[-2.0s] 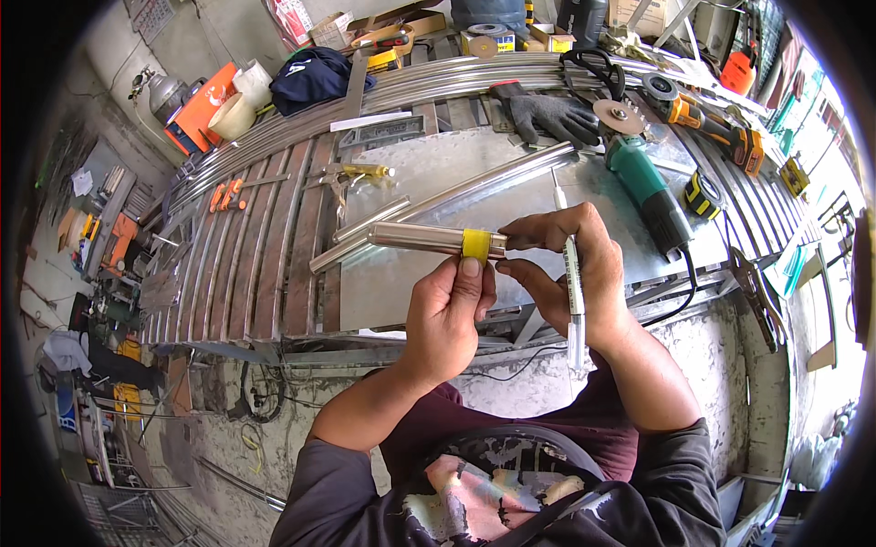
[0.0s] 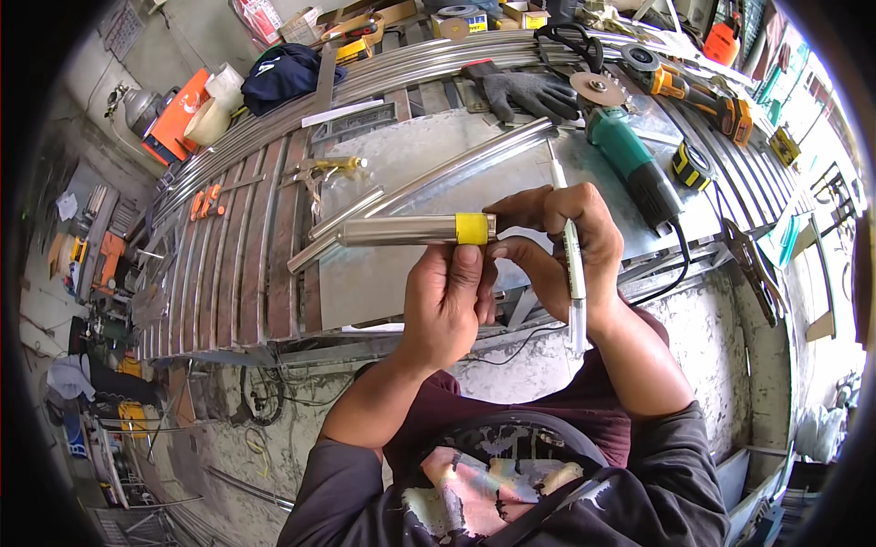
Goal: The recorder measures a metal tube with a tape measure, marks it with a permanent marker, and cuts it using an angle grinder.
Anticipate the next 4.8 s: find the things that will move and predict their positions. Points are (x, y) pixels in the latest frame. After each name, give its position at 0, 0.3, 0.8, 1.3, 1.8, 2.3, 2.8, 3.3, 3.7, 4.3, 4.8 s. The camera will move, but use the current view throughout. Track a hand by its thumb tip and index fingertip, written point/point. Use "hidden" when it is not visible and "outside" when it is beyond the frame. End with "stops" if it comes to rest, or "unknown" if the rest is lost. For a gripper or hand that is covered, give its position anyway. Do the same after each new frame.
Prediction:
left hand: (467, 246)/(491, 248) (465, 244)/(492, 234) (461, 254)/(484, 246) (460, 246)/(479, 243) (452, 244)/(479, 246) (456, 245)/(478, 258) (458, 244)/(482, 259) (460, 242)/(481, 263) (460, 240)/(480, 261) stops

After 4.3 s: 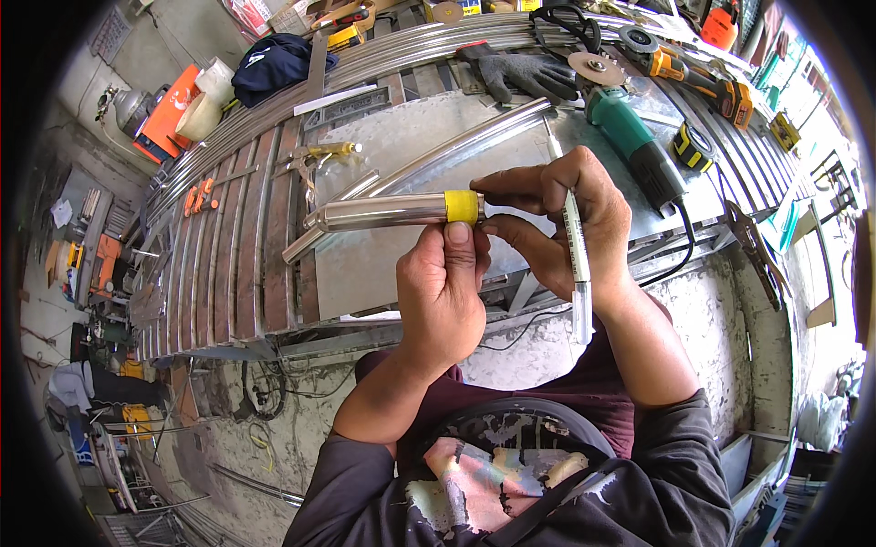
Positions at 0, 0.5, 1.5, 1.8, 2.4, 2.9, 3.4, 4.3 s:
white permanent marker: (576, 242) (569, 240) (581, 269) (564, 271) (559, 268) (574, 252) (587, 216) (593, 210)
right hand: (492, 220)/(547, 197) (494, 220)/(539, 193) (507, 245)/(514, 218) (489, 243)/(500, 221) (488, 237)/(496, 218) (493, 232)/(499, 211) (511, 210)/(508, 198) (508, 209)/(508, 196)

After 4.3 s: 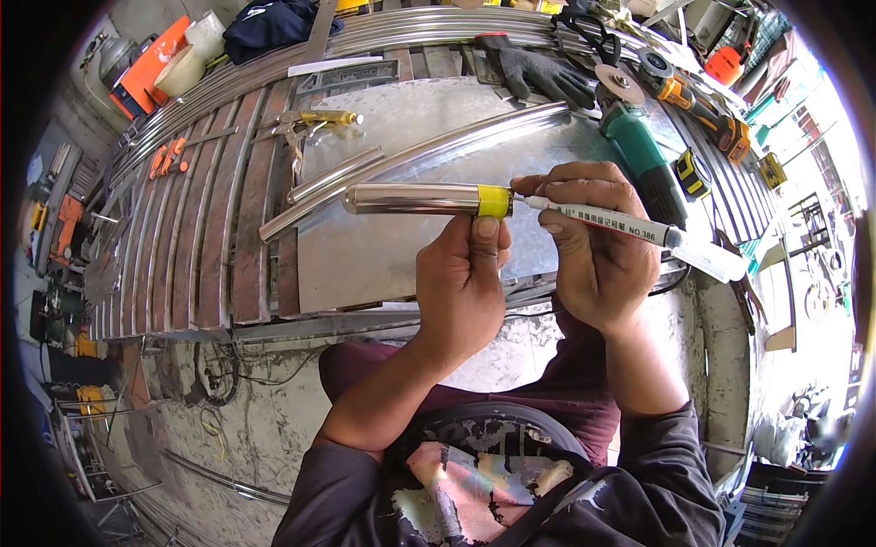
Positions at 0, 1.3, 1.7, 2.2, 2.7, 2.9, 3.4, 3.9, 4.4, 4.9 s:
short steel tube: (428, 200) (478, 452) (476, 447) (473, 448) (470, 446) (466, 447) (457, 449) (422, 450) (365, 419) (361, 418)
yellow measuring tape strip: (493, 201) (497, 398) (495, 393) (491, 392) (488, 391) (484, 390) (474, 384) (448, 380) (411, 352) (410, 349)
white permanent marker: (630, 228) (620, 312) (614, 306) (623, 303) (622, 313) (636, 307) (648, 311) (658, 281) (645, 319) (637, 316)
left hand: (491, 217)/(501, 244) (451, 368)/(450, 356) (447, 360)/(446, 350) (445, 368)/(437, 346) (437, 360)/(438, 345) (433, 358)/(432, 343) (421, 355)/(418, 339) (405, 352)/(399, 335) (409, 321)/(402, 309) (407, 317)/(399, 309)
right hand: (540, 212)/(546, 199) (537, 369)/(534, 363) (522, 370)/(520, 352) (526, 361)/(519, 353) (520, 364)/(507, 357) (532, 358)/(520, 360) (547, 378)/(533, 342) (579, 360)/(566, 303) (499, 370)/(518, 330) (483, 359)/(497, 342)

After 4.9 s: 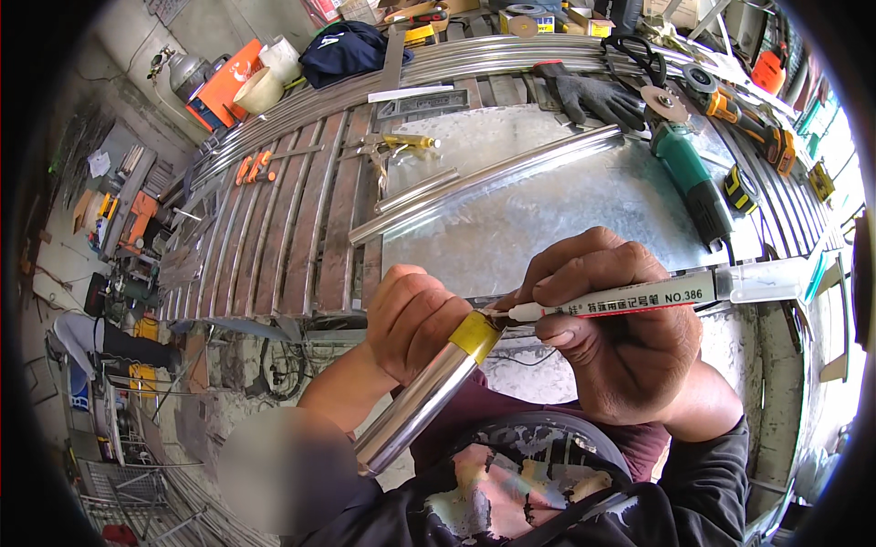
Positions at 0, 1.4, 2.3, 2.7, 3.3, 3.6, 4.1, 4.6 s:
short steel tube: (424, 392) (392, 322) (550, 195) (552, 188) (571, 241) (573, 253) (568, 205) (565, 197)
yellow measuring tape strip: (475, 336) (466, 290) (569, 364) (432, 135) (479, 154) (486, 156) (475, 156) (559, 234)
white permanent marker: (652, 295) (676, 272) (613, 147) (582, 196) (662, 232) (664, 234) (656, 228) (645, 232)
left hand: (475, 310)/(468, 299) (466, 292)/(473, 281) (571, 382)/(541, 373) (471, 162)/(447, 149) (571, 258)/(561, 221) (567, 277)/(562, 240) (553, 227)/(550, 201) (625, 275)/(611, 246)
right hand: (529, 327)/(538, 310) (582, 301)/(584, 257) (531, 171)/(572, 157) (549, 203)/(566, 171) (647, 194)/(661, 199) (644, 197)/(658, 201) (636, 201)/(651, 197) (630, 207)/(650, 206)

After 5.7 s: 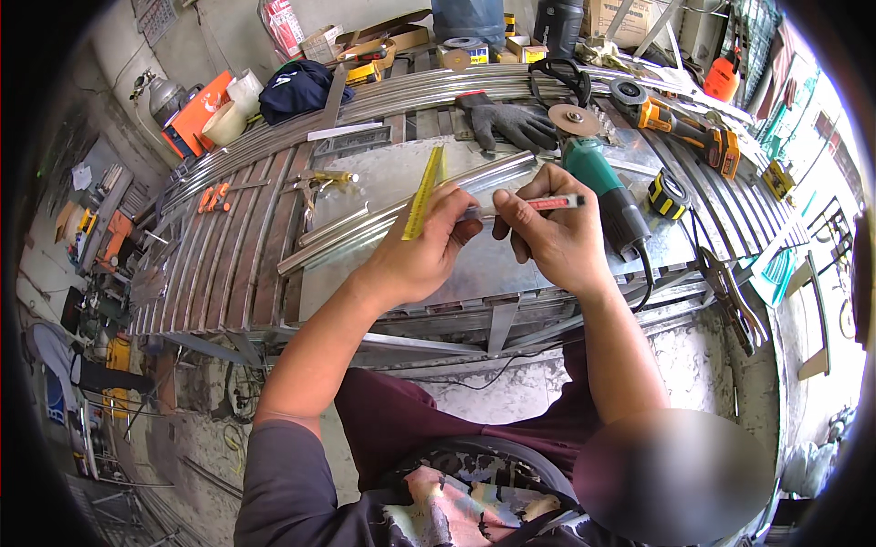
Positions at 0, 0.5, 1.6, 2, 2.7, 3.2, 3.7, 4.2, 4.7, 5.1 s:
yellow measuring tape strip: (424, 194) (344, 148) (391, 136) stops
white permanent marker: (534, 205) (447, 138) hidden hidden (456, 179) stops
green angle grinder: (598, 181) (596, 168) (635, 318) (637, 330) (603, 326) (611, 315) (623, 332) (620, 343) (622, 331) (613, 335)
flat metal sheet: (424, 232) (424, 232) (424, 232) (424, 232) (447, 227) (444, 215) (447, 207) stops
left hand: (463, 223)/(472, 208) (426, 157)/(416, 150) (393, 479)/(381, 482) (441, 319)/(433, 292) (463, 280)/(467, 257) (465, 255)/(468, 234) (532, 335)/(529, 291) (580, 445)/(565, 365) (554, 429)/(556, 352) (490, 214)/(491, 187)
right hand: (497, 192)/(522, 204) (577, 164)/(615, 135) (647, 316)/(605, 265) (618, 328)/(641, 276) (584, 320)/(616, 285) (590, 308)/(613, 277) (601, 322)/(623, 289) (598, 358)/(588, 336) (607, 346)/(604, 287) (599, 344)/(597, 319)

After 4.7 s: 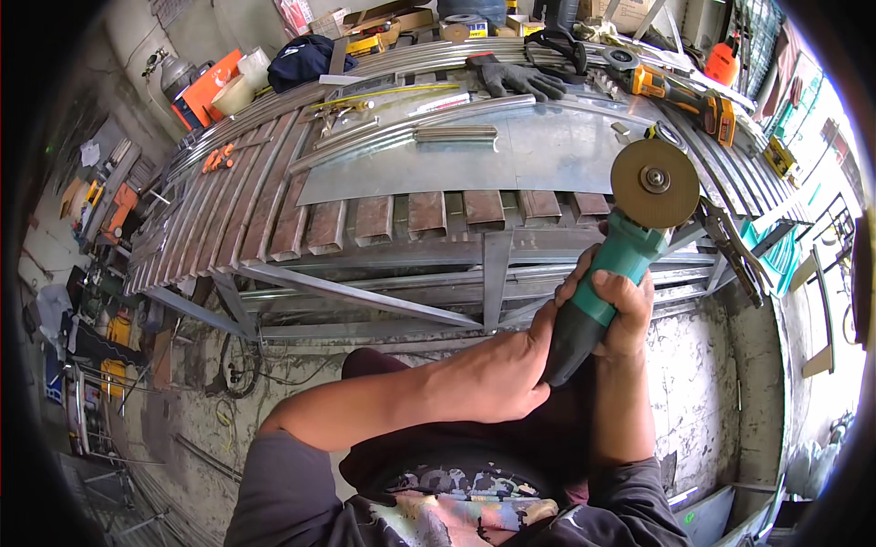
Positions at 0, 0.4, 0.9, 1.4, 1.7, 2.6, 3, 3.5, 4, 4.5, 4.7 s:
short steel tube: (456, 135) (456, 135) (474, 188) stops
green angle grinder: (616, 267) (607, 274) (566, 295) (558, 285) (556, 281) (559, 279) stops
left hand: (546, 383)/(547, 295) (476, 153)/(476, 129) (484, 192)/(479, 180) (495, 192)/(476, 183) (489, 188)/(470, 185) (494, 190)/(473, 186) (493, 191)/(476, 185) (492, 192)/(477, 184) (492, 194)/(478, 184) (484, 193)/(484, 175) (490, 196)/(485, 178)
right hand: (600, 277)/(595, 225) (592, 281)/(589, 259) (541, 305)/(564, 252) (528, 292)/(560, 228) (529, 288)/(564, 222) (530, 289)/(566, 224) (529, 289)/(565, 225) (536, 287)/(564, 233) (532, 287)/(564, 227) stops

